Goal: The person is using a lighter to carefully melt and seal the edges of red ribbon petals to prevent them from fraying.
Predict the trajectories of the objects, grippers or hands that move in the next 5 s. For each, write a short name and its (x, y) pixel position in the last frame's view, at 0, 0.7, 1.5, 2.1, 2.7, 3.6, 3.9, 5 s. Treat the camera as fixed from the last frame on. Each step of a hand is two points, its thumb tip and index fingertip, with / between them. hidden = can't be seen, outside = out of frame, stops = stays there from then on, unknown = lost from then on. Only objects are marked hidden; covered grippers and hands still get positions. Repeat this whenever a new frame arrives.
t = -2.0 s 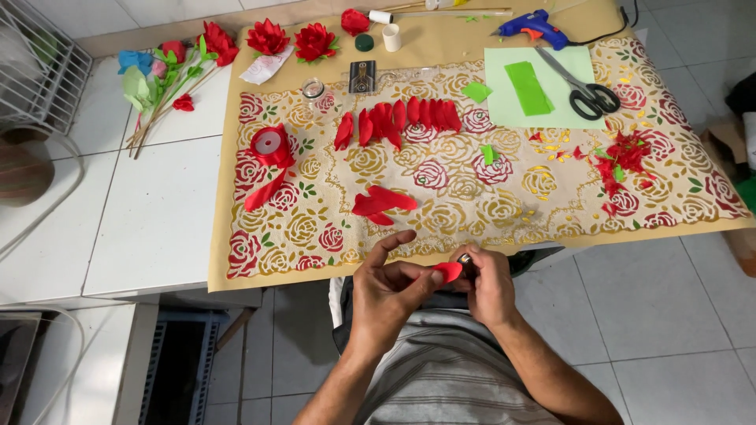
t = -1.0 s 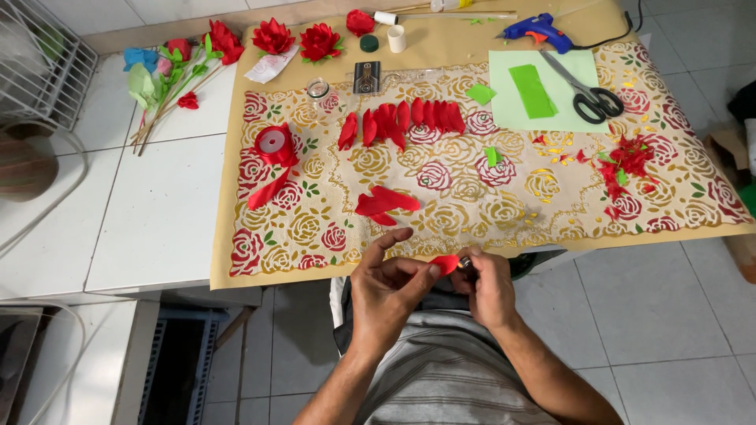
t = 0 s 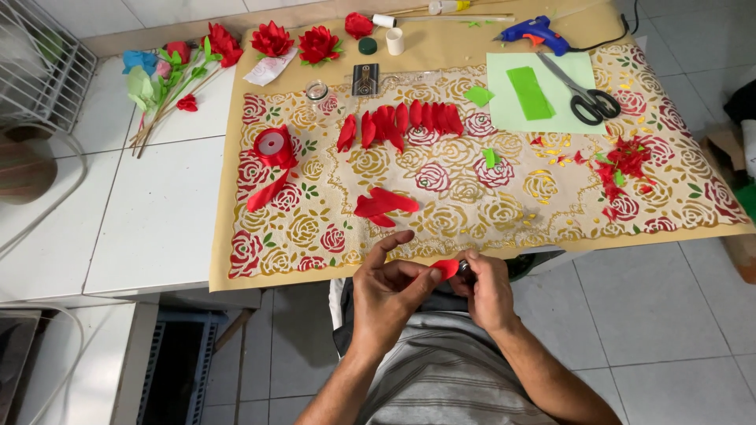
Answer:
clear lighter with black top: (465, 270) (490, 231) (471, 253) (483, 237) (455, 268) stops
red ribbon petal: (444, 269) (431, 262) (425, 243) (426, 258) (453, 281) (433, 268) (438, 275) (437, 274)
left hand: (438, 271)/(414, 236) (427, 265)/(408, 219) (423, 236)/(420, 226) (429, 250)/(425, 244) (450, 281)/(436, 235) (429, 269)/(412, 230) stops
right hand: (471, 252)/(451, 277) (464, 242)/(470, 243) (431, 260)/(450, 267) (473, 242)/(460, 234) (461, 250)/(446, 269) stops

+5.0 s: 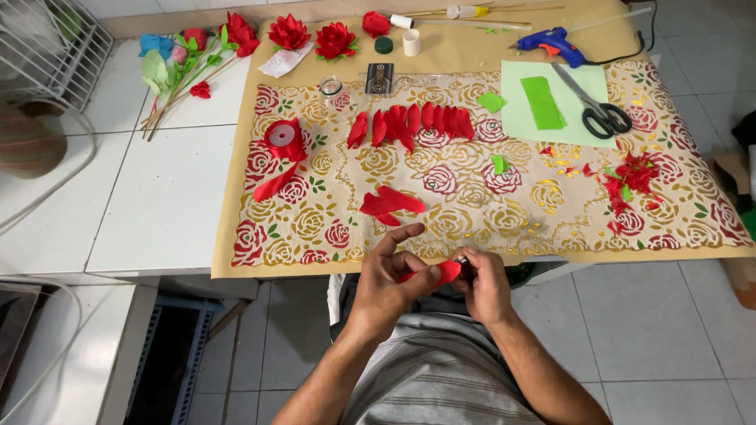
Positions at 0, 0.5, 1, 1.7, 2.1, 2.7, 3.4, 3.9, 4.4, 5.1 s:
clear lighter with black top: (464, 267) (461, 268) (465, 263) (462, 268) (494, 239) (545, 193) stops
red ribbon petal: (442, 273) (438, 268) (445, 278) (435, 262) (427, 244) (432, 267) (439, 268) (416, 272) (418, 263) (421, 250)
left hand: (438, 271)/(423, 230) (435, 267)/(418, 228) (443, 278)/(428, 231) (431, 262)/(413, 225) (433, 247)/(417, 228) (453, 265)/(450, 256) (442, 267)/(443, 259) (443, 267)/(443, 262) (443, 272)/(447, 265) (415, 237)/(420, 235)
right hand: (467, 248)/(450, 270) (466, 248)/(445, 270) (469, 245)/(453, 268) (468, 250)/(453, 273) (526, 190)/(536, 179) (457, 263)/(452, 262) (452, 270)/(469, 257) (452, 267)/(462, 258) (447, 264)/(471, 259) (435, 278)/(446, 277)

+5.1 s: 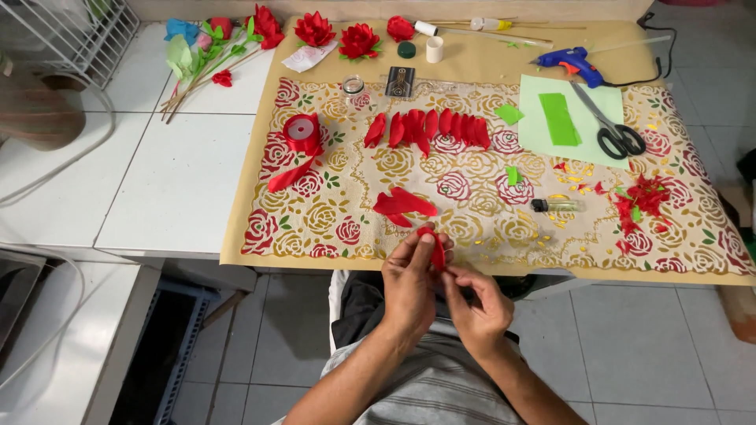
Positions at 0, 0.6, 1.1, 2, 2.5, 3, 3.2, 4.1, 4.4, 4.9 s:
red ribbon petal: (435, 250) (449, 268) (447, 268) (450, 272) (452, 270) (438, 244) (432, 232) (421, 190) (443, 148) (447, 152)
left hand: (430, 237)/(434, 236) (459, 279)/(456, 273) (456, 272)/(456, 270) (461, 280)/(457, 276) (456, 277)/(452, 275) (445, 270)/(448, 262) (424, 238)/(430, 231) (409, 226)/(406, 213) (380, 224)/(377, 209) (384, 219)/(383, 208)
right hand: (447, 279)/(457, 279) (461, 274)/(455, 271) (465, 278)/(463, 277) (465, 277)/(458, 274) (460, 272)/(468, 270) (451, 257)/(471, 255) (479, 221)/(479, 200) (428, 175)/(431, 165) (450, 130)/(445, 120) (423, 214)/(424, 197)

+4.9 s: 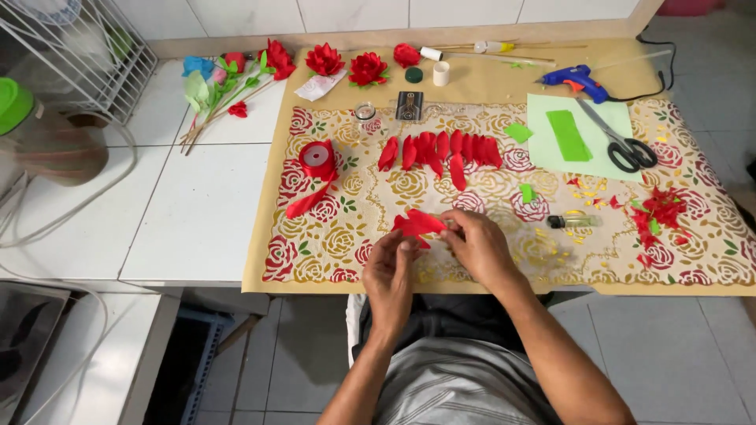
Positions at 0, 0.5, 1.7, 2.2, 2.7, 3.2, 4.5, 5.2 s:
clear lighter with black top: (572, 221) (572, 221) (546, 256) (524, 274) (512, 307) (517, 304) (517, 307) (509, 313)
red ribbon petal: (428, 222) (485, 216) (501, 280) (489, 292) (497, 318) (484, 304) stops
left hand: (405, 243)/(402, 232) (490, 226)/(476, 220) (506, 288)/(500, 280) (493, 301)/(487, 292) (510, 326)/(496, 293) (496, 309)/(478, 278) (498, 316)/(479, 283) (495, 309)/(478, 278)
right hand: (441, 236)/(441, 218) (501, 243)/(504, 236) (549, 259)/(528, 257) (524, 280)/(506, 276) (518, 286)/(497, 303) (520, 287)/(500, 307) (520, 287)/(496, 304) (510, 291)/(494, 316)

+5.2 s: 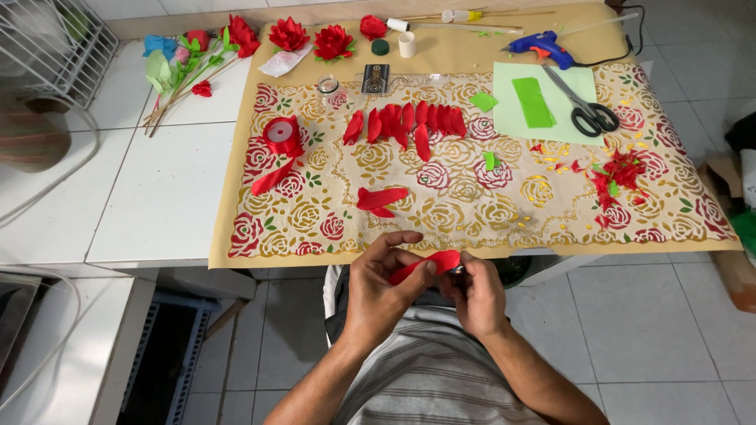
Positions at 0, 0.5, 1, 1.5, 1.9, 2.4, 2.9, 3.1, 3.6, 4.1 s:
clear lighter with black top: (458, 273) (458, 272) (460, 264) (449, 268) (463, 267) (459, 267) (497, 214) (511, 188) (522, 190) (522, 190)
red ribbon petal: (432, 264) (432, 265) (437, 278) (441, 282) (431, 276) (430, 279) (421, 266) (419, 255) (422, 267) (419, 271)
left hand: (436, 267)/(422, 239) (437, 268)/(423, 239) (440, 278)/(428, 248) (444, 283)/(431, 249) (434, 276)/(420, 243) (433, 279)/(419, 246) (427, 269)/(417, 246) (424, 258)/(419, 248) (435, 264)/(436, 259) (433, 267)/(435, 263)
right hand: (462, 254)/(448, 278) (461, 253)/(451, 279) (471, 248)/(452, 272) (459, 253)/(441, 272) (471, 250)/(453, 275) (470, 250)/(452, 276) (510, 205)/(497, 227) (504, 189)/(515, 173) (434, 270)/(435, 258) (437, 269)/(445, 262)

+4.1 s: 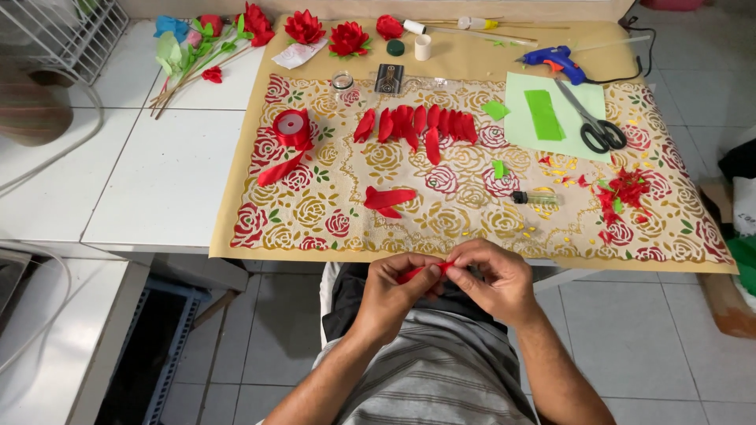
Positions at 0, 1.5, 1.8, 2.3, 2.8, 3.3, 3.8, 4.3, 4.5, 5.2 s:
clear lighter with black top: (535, 198) (535, 198) (535, 198) (535, 198) (535, 198) (527, 191) (484, 236) (458, 257) (462, 257) (459, 265)
red ribbon petal: (428, 272) hidden (454, 221) (428, 232) (444, 242) (447, 232) (455, 263) (450, 273) (446, 268) (442, 255)
left hand: (441, 269)/(442, 265) (435, 270)/(446, 265) (425, 231)/(423, 220) (432, 230)/(441, 220) (449, 247)/(450, 229) (439, 234)/(437, 227) (448, 261)/(442, 262) (446, 267)/(440, 267) (443, 264)/(436, 264) (435, 251)/(430, 254)
right hand: (447, 271)/(455, 265) (449, 260)/(468, 254) (470, 245)/(489, 262) (442, 269)/(454, 284) (451, 232)/(462, 214) (526, 198)/(530, 190) (482, 244)/(467, 242) (471, 246)/(461, 262) (470, 242)/(460, 263) (465, 254)/(447, 276)

